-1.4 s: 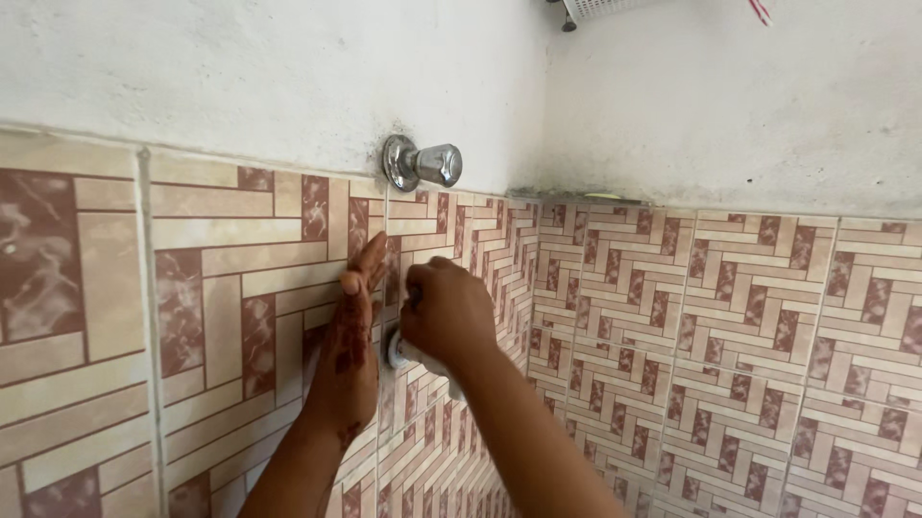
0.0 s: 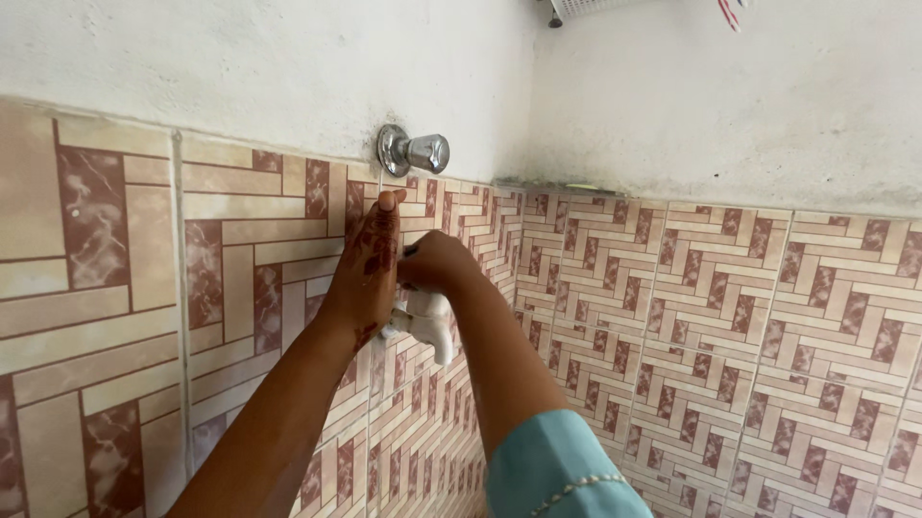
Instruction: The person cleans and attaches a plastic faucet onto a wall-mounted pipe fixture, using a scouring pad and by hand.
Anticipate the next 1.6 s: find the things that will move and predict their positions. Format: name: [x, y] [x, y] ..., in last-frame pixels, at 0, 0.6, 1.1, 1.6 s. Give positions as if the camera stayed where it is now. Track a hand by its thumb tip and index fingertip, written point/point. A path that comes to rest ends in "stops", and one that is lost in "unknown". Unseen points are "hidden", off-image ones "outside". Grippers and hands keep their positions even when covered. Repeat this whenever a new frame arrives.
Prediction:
dark scouring pad: [409, 253] [450, 337] [432, 318] [412, 296]
left hand: [393, 237]/[395, 186] [398, 226]/[411, 236] [375, 225]/[414, 244] [387, 224]/[423, 240]
right hand: [396, 273]/[413, 273] [467, 284]/[447, 322] [426, 245]/[428, 250] [445, 253]/[445, 256]

